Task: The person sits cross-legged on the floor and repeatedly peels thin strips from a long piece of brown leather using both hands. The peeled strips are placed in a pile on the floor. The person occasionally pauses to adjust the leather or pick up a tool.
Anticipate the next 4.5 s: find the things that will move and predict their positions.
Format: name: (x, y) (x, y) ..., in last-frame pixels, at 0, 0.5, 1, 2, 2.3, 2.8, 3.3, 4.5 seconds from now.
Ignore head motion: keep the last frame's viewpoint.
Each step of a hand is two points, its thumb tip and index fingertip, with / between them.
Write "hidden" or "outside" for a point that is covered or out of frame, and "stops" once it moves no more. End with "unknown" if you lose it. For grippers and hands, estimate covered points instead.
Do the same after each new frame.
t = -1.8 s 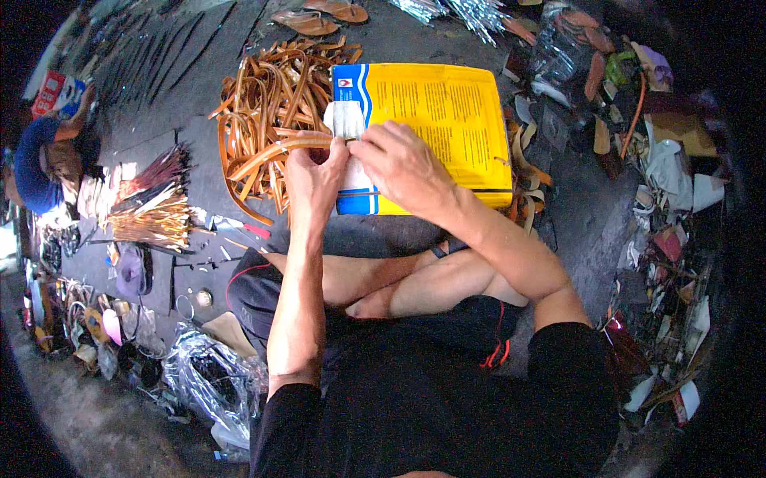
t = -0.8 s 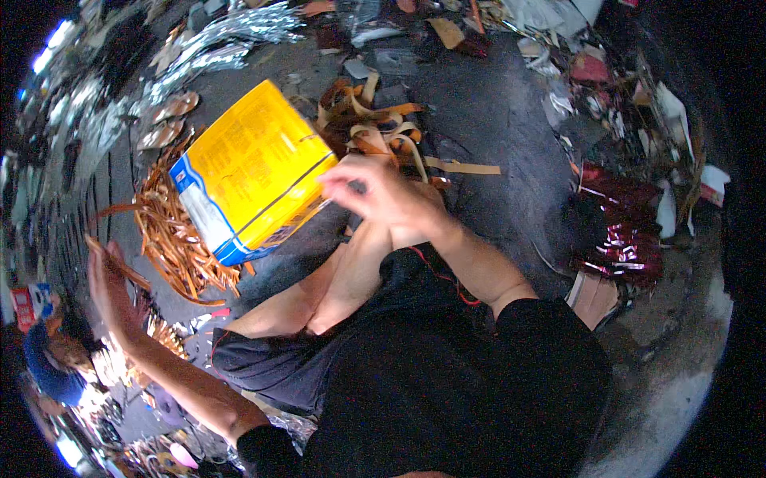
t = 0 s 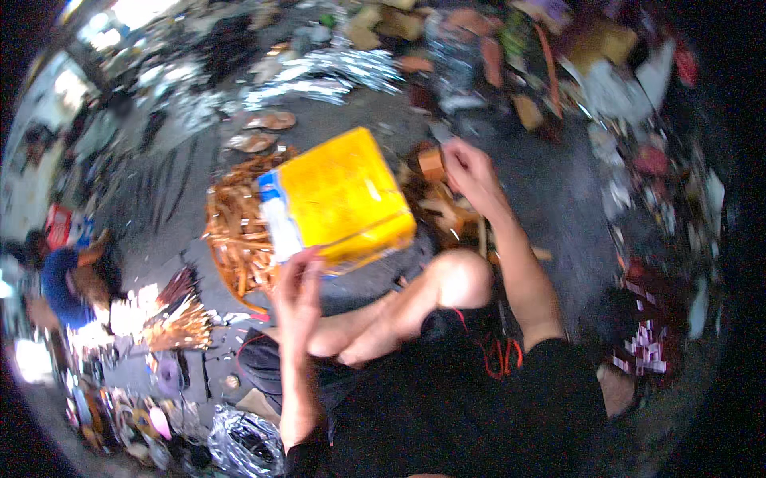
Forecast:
brown leather strip: (433, 163) (378, 261) (363, 242) (351, 202) (349, 207) (345, 207) (340, 210) (321, 217)
left hand: (317, 264)/(316, 250) (321, 295)/(334, 292) (280, 266)/(287, 268) (276, 229)/(277, 231) (274, 230)/(278, 231) (276, 231)/(282, 232) (274, 234)/(280, 235) (263, 240)/(269, 242)
right hand: (441, 161)/(439, 164) (410, 251)/(417, 242) (432, 224)/(439, 220) (285, 221)/(283, 214) (288, 224)/(283, 219) (287, 227)/(286, 221) (293, 228)/(286, 221) (287, 229)/(282, 222)

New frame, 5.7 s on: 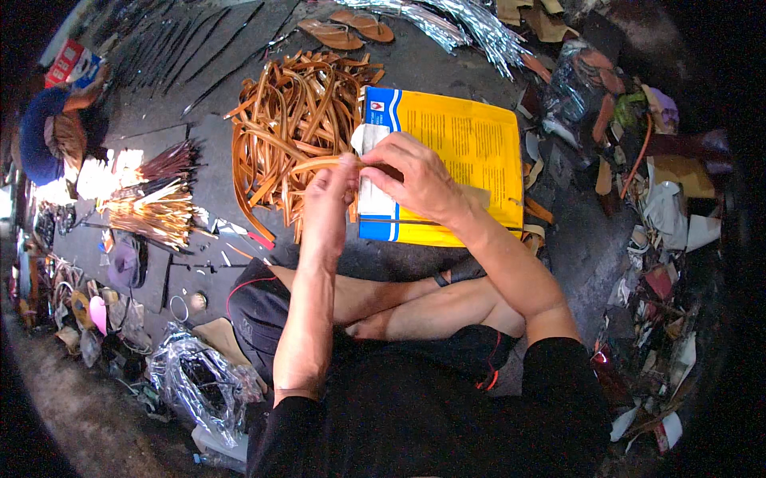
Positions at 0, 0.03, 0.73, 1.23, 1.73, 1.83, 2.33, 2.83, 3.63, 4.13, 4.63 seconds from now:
brown leather strip: (383, 167) (382, 168) (355, 166) (343, 165) (336, 166) (332, 165) (321, 157) hidden hidden hidden hidden
brown leather strip: hidden hidden hidden hidden hidden hidden hidden (538, 209) (540, 261) (463, 192) (465, 185)
left hand: (333, 158)/(341, 168) (347, 161)/(353, 173) (345, 159)/(352, 172) (324, 162)/(326, 171) (308, 163)/(310, 172) (301, 166)/(303, 174) (268, 153)/(274, 149) (246, 170)/(247, 154) (519, 277)/(499, 271) (356, 172)/(350, 170) (357, 166)/(353, 166)
right hand: (371, 176)/(373, 166) (371, 176)/(372, 165) (375, 176)/(375, 164) (371, 174)/(375, 166) (374, 170)/(376, 162) (377, 170)/(380, 163) (382, 184)/(381, 175) (539, 210)/(538, 209) (570, 256)/(565, 247) (534, 188)/(541, 179) (381, 165)/(376, 153)

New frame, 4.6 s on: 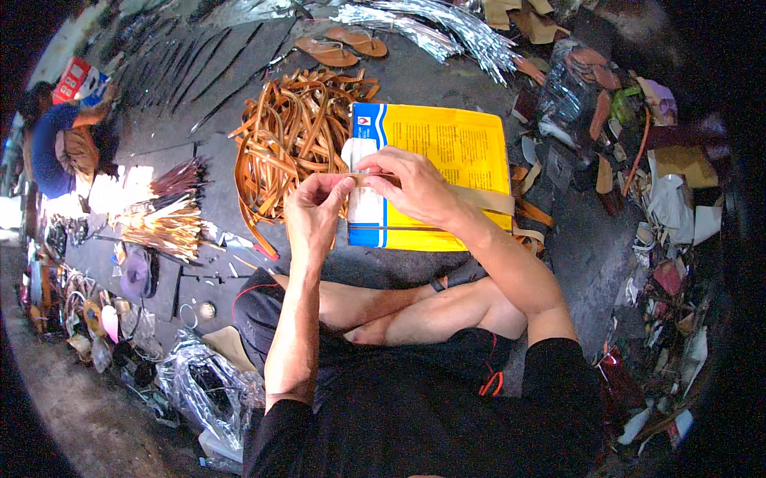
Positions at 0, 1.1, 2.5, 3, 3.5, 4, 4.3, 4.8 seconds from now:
brown leather strip: (452, 195) (443, 195) (407, 186) (417, 190) (399, 190) (394, 192) (378, 185) (372, 185)
left hand: (349, 182)/(346, 182) (348, 175)/(349, 177) (335, 176)/(342, 184) (304, 174)/(313, 181) (339, 173)/(344, 185) (348, 174)/(352, 188) (339, 174)/(343, 188) (345, 174)/(350, 190)

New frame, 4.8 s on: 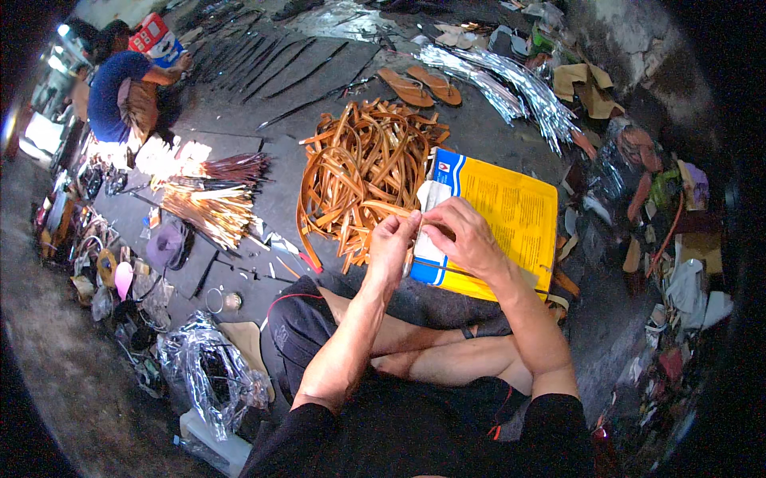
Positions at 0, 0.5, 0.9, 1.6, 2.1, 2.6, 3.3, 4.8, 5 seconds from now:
brown leather strip: (438, 227) (424, 219) (422, 217) (408, 214) (400, 213) (383, 211) (375, 187) hidden hidden
brown leather strip: hidden hidden hidden hidden hidden hidden hidden (525, 312) (507, 289)
left hand: (415, 211)/(416, 227) (394, 204)/(403, 217) (400, 205)/(403, 219) (417, 212)/(416, 223) (402, 209)/(403, 221) (385, 208)/(386, 218) (344, 163)/(352, 159) (501, 273)/(500, 273) (413, 207)/(412, 205)
right hand: (429, 232)/(435, 221) (434, 229)/(436, 219) (434, 230)/(437, 222) (433, 229)/(436, 222) (440, 231)/(445, 223) (445, 232)/(449, 225) (447, 255)/(450, 224) (530, 327)/(529, 325) (541, 328)/(540, 329)

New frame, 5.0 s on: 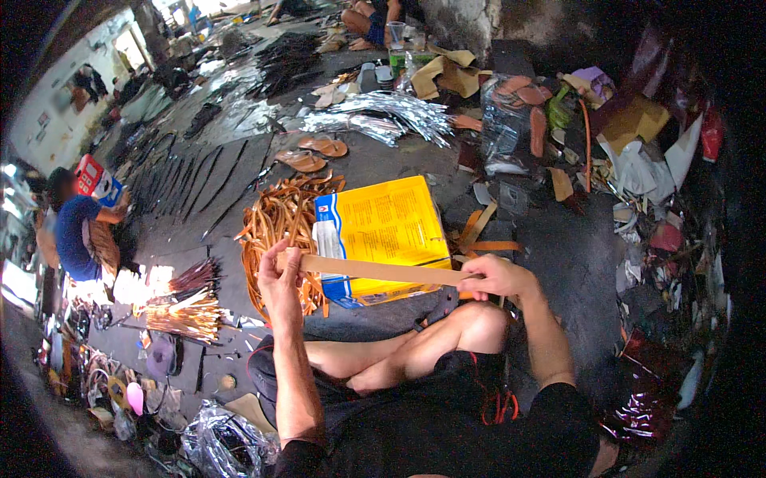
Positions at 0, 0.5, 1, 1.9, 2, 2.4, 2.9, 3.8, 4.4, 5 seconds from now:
brown leather strip: (401, 272) (387, 250) (390, 247) (386, 250) (385, 250) (371, 250) (354, 250) (331, 257) (316, 260) (303, 258)
left hand: (292, 247)/(295, 247) (316, 257)/(314, 254) (315, 255)/(317, 258) (314, 256)/(320, 260) (312, 257)/(318, 260) (307, 266)/(311, 267) (286, 277)/(298, 273) (282, 276)/(289, 282) (303, 265)/(310, 272) (310, 254)/(316, 261)
right hand: (462, 288)/(466, 291) (465, 211)/(466, 199) (331, 250)/(325, 245) (327, 260)/(323, 253) stops

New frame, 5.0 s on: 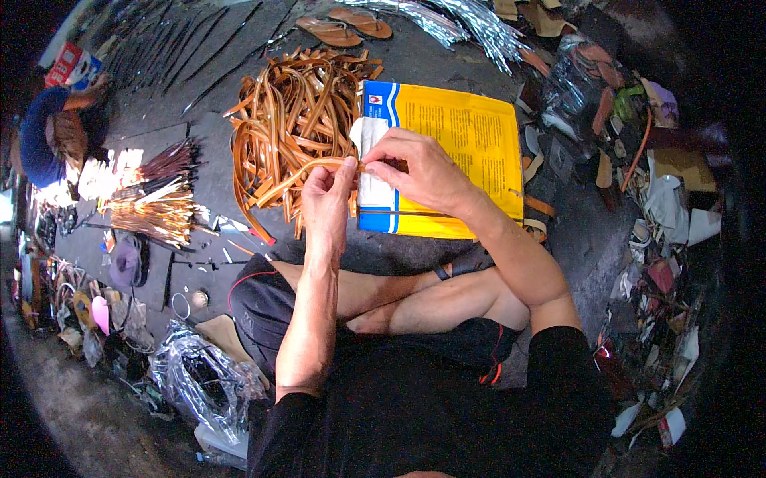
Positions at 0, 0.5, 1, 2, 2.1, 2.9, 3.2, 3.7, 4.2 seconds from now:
brown leather strip: (337, 161) (322, 172) (309, 176) hidden hidden hidden hidden hidden hidden
brown leather strip: hidden hidden hidden (532, 231) (534, 231) (575, 263) (565, 234) (460, 183) (464, 183)
left hand: (349, 158)/(354, 168) (338, 165)/(343, 173) (319, 169)/(321, 177) (237, 155)/(238, 141) (244, 167)/(247, 151) (555, 270)/(547, 269) (470, 256)/(457, 260) (360, 164)/(358, 167) (353, 158)/(351, 160)
right hand: (374, 170)/(375, 161) (382, 181)/(387, 170) (380, 178)/(383, 169) (536, 230)/(537, 222) (538, 231)/(542, 224) (601, 268)/(595, 260) (629, 219)/(625, 227) (528, 169)/(532, 160) (385, 162)/(381, 155)

